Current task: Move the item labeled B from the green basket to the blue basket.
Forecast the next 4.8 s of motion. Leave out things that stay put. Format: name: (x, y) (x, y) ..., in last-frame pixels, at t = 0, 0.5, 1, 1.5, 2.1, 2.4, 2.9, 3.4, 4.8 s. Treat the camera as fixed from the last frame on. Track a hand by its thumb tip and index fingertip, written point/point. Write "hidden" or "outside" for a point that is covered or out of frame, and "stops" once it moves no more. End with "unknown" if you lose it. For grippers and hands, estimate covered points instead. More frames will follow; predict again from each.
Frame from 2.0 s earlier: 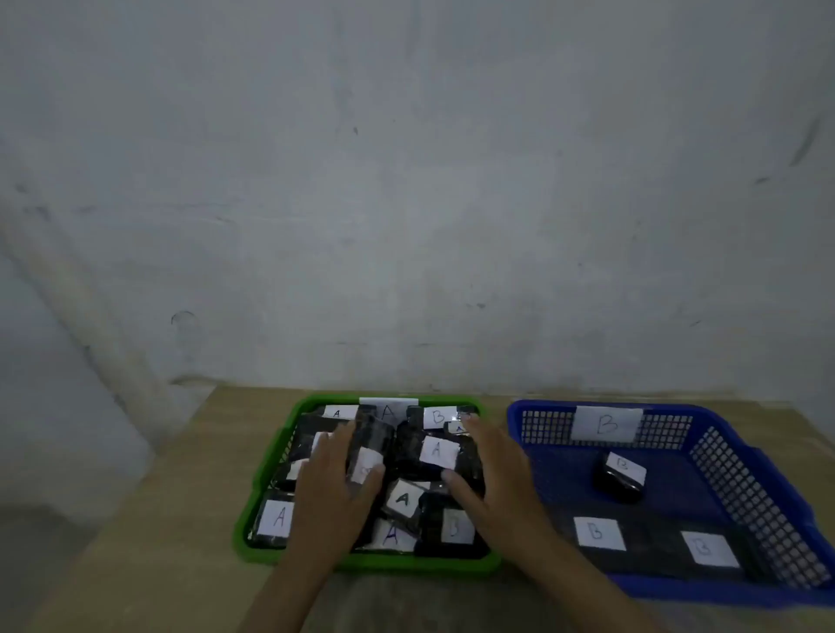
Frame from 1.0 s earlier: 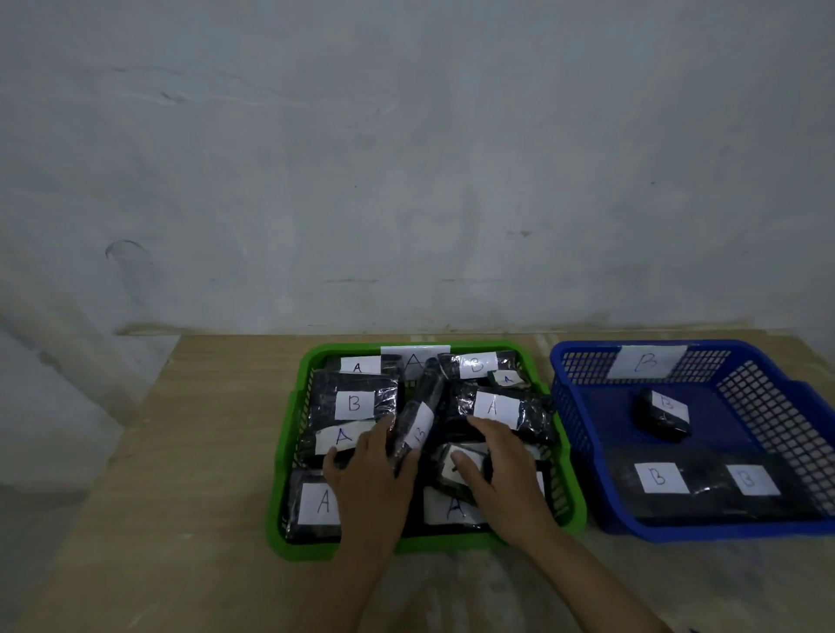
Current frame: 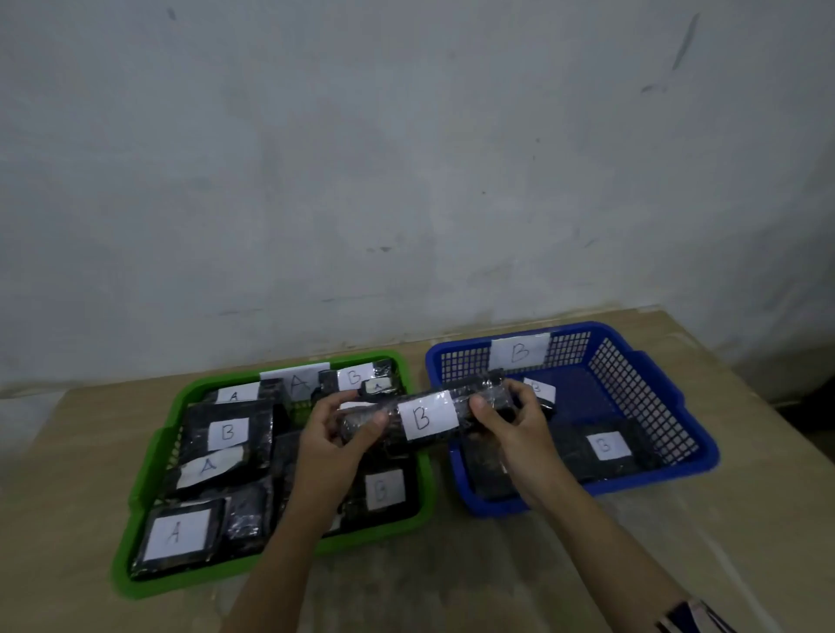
long shiny black package labeled B: (425, 414) (502, 387) (489, 368) (473, 363) (495, 367) (515, 372) (497, 376) (493, 388) (494, 389)
small black block labeled B: (538, 397) (538, 397) (538, 397) (547, 389) (567, 370) (571, 371) (578, 372) (578, 372) (590, 369)
left hand: (383, 414)/(366, 390) (459, 399)/(445, 374) (449, 367)/(430, 352) (435, 364)/(416, 347) (455, 367)/(436, 350) (472, 366)/(457, 350) (459, 375)/(440, 351) (466, 383)/(441, 369) (592, 361)/(574, 340)
right hand: (471, 399)/(487, 380) (556, 371)/(551, 356) (554, 366)/(551, 354) (542, 400)/(536, 372) (563, 361)/(555, 342) (553, 358)/(550, 338) (529, 350)/(531, 342) (516, 419)/(519, 392) (636, 365)/(627, 341)

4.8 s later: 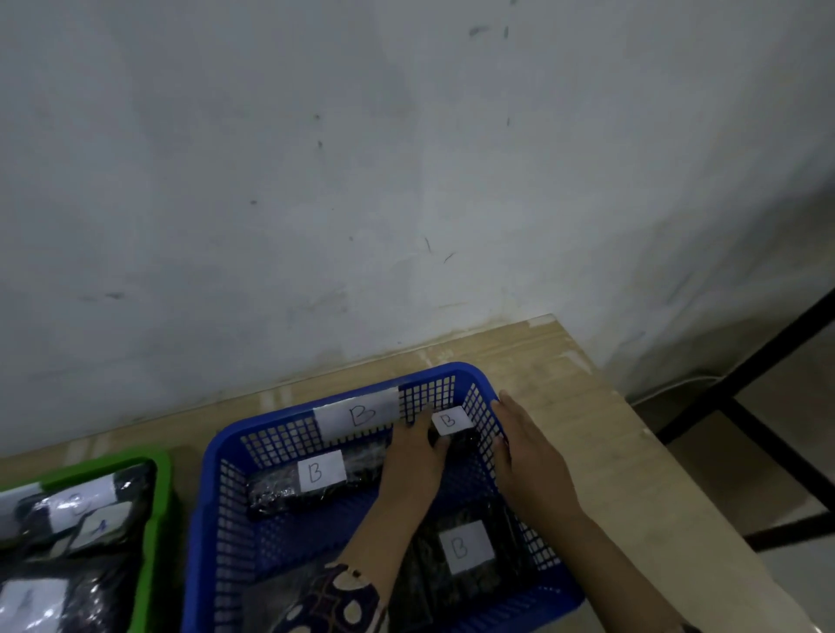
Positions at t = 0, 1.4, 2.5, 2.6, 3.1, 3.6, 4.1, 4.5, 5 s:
squarish black package labeled B: outside outside outside (262, 616) (465, 516) (473, 533) (484, 557) (445, 591) (445, 591)
left hand: (448, 426)/(431, 392) outside outside (209, 625)/(184, 609) (395, 543)/(378, 489) (445, 522)/(442, 490) (466, 536)/(456, 503) (340, 573)/(352, 547) outside
right hand: (495, 436)/(491, 395) outside (273, 600)/(277, 545) (308, 588)/(315, 526) (494, 516)/(502, 461) (547, 499)/(540, 467) (539, 510)/(537, 457) (442, 533)/(443, 481) outside/(124, 579)

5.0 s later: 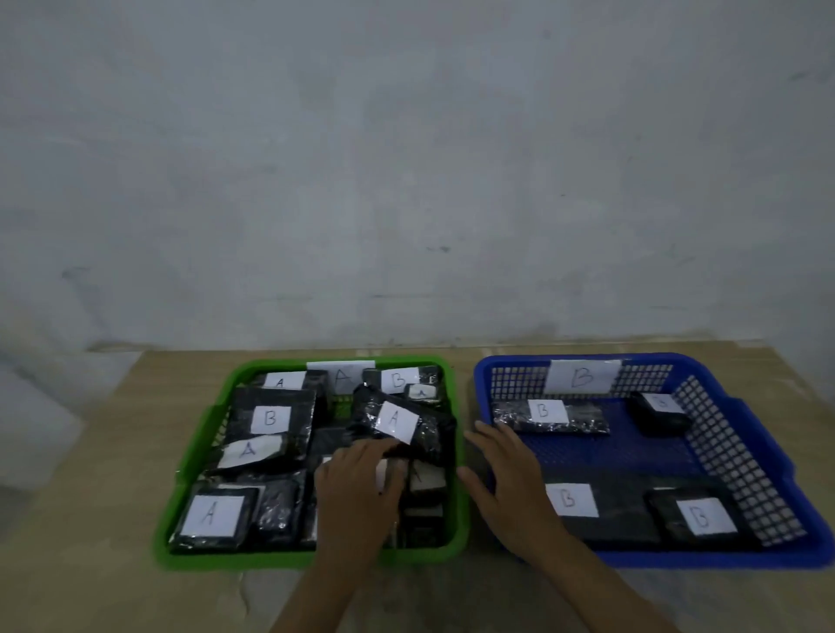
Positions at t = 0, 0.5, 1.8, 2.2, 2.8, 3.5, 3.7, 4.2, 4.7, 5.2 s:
long black package labeled A: (397, 422) (396, 425) (400, 422) (414, 423) (384, 425) (287, 426) (287, 425) (284, 423) (348, 456) (361, 462)
small package with green letter A: (339, 477) (332, 475) (352, 517) (342, 483) (334, 512) stops
black package with sideways B label: (375, 474) (375, 474) (375, 474) (375, 474) (375, 474) (375, 474) (369, 475) (391, 448) (459, 415) (498, 430)
left hand: (402, 463)/(400, 454) (360, 470)/(331, 427) (348, 485)/(343, 503) (330, 457)/(328, 475) (327, 431)/(321, 404) (253, 422)/(249, 400) (253, 420)/(248, 399) (250, 421)/(235, 395) (319, 441)/(311, 422) (418, 417)/(403, 381)
right hand: (457, 470)/(460, 423) (418, 436)/(431, 404) (428, 430)/(432, 402) (441, 432)/(447, 404) (413, 431)/(411, 404) (359, 481)/(392, 435) (371, 478)/(386, 448) (408, 460)/(410, 430) (486, 428)/(486, 403) (534, 433)/(525, 404)

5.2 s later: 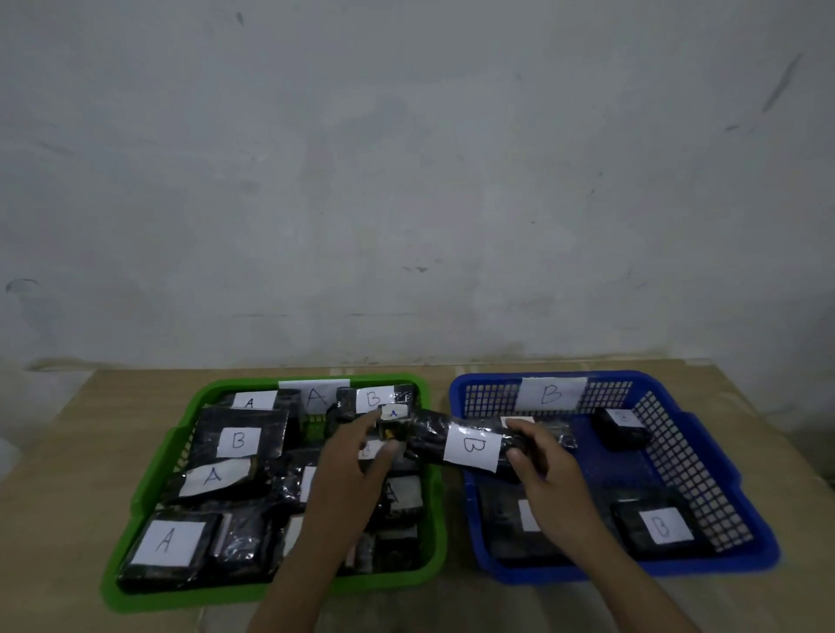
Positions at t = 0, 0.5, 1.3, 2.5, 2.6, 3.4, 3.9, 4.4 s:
black package with sideways B label: (472, 446) (573, 475) (595, 426) (518, 465) stops
left hand: (393, 435)/(379, 399) (520, 458)/(526, 445) (500, 437)/(481, 426) (504, 442)/(486, 427) (502, 431)/(485, 429) (509, 434)/(498, 431) (343, 449)/(338, 430) (319, 431)/(313, 428)
right hand: (507, 449)/(498, 420) (579, 469)/(578, 439) (619, 424)/(620, 407) (527, 450)/(547, 421) (522, 455)/(545, 424) (527, 444)/(541, 420) (433, 454)/(442, 431) (399, 438)/(398, 419)

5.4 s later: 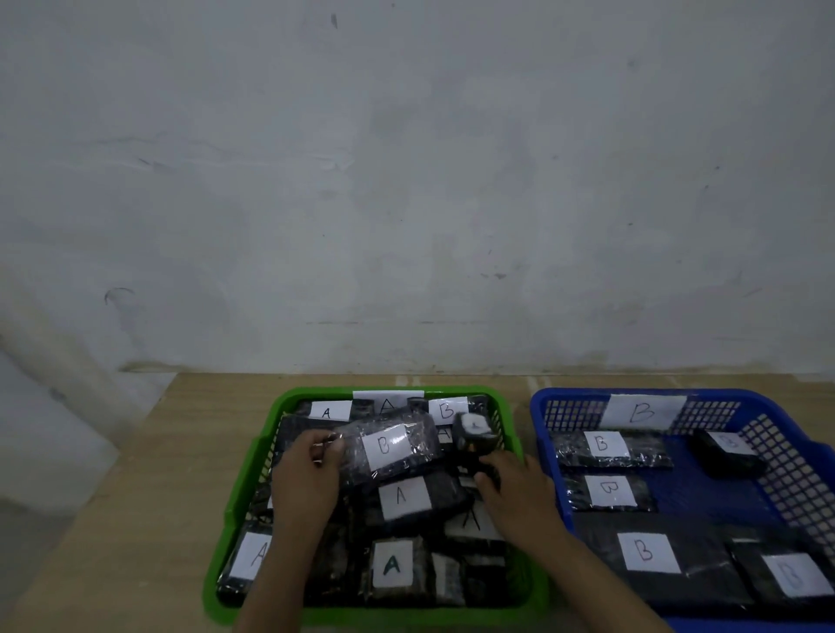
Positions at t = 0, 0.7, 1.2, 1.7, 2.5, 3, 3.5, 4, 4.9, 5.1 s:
flat bubble-wrapped package labeled B: (385, 448) (504, 474) (653, 492) (726, 477) (730, 491) (733, 477) (819, 566) (780, 542) (686, 576) (684, 576)
left hand: (337, 435)/(332, 431) (451, 454)/(452, 444) (598, 470)/(608, 459) (669, 452)/(674, 444) (669, 467)/(682, 474) (676, 460)/(665, 452) (757, 533)/(744, 514) (705, 515)/(714, 511) (663, 562)/(649, 516) (643, 556)/(637, 513)
right hand: (478, 463)/(477, 449) (548, 471)/(551, 434) (694, 494)/(688, 462) outside outside outside outside outside (809, 532)/(780, 506) (796, 533)/(776, 514)

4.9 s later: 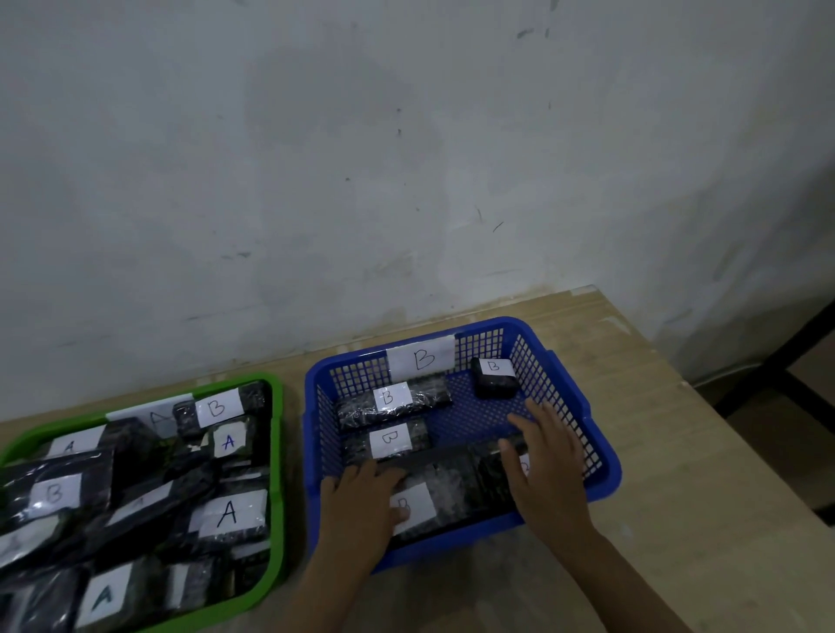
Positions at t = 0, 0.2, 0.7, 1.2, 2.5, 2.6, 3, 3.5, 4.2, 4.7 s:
slim black package labeled B: (219, 407) (219, 407) (219, 407) (219, 407) (215, 426) (219, 424) (289, 420) (406, 397) (493, 418) (497, 417)
left hand: (408, 497)/(406, 457) (390, 497)/(394, 458) (303, 489)/(314, 470) (131, 491)/(131, 469) (161, 420)/(165, 398) (161, 425)/(164, 403) (236, 425)/(233, 407) (356, 402)/(348, 369) (469, 405)/(469, 400) (468, 394)/(468, 386)
right hand: (505, 436)/(506, 417) (500, 439)/(505, 424) (422, 451)/(433, 433) (226, 472)/(260, 432) (225, 415)/(229, 400) (233, 411)/(245, 391) (314, 415)/(319, 385) (434, 393)/(438, 365) (556, 400)/(559, 382) (547, 398)/(562, 360)

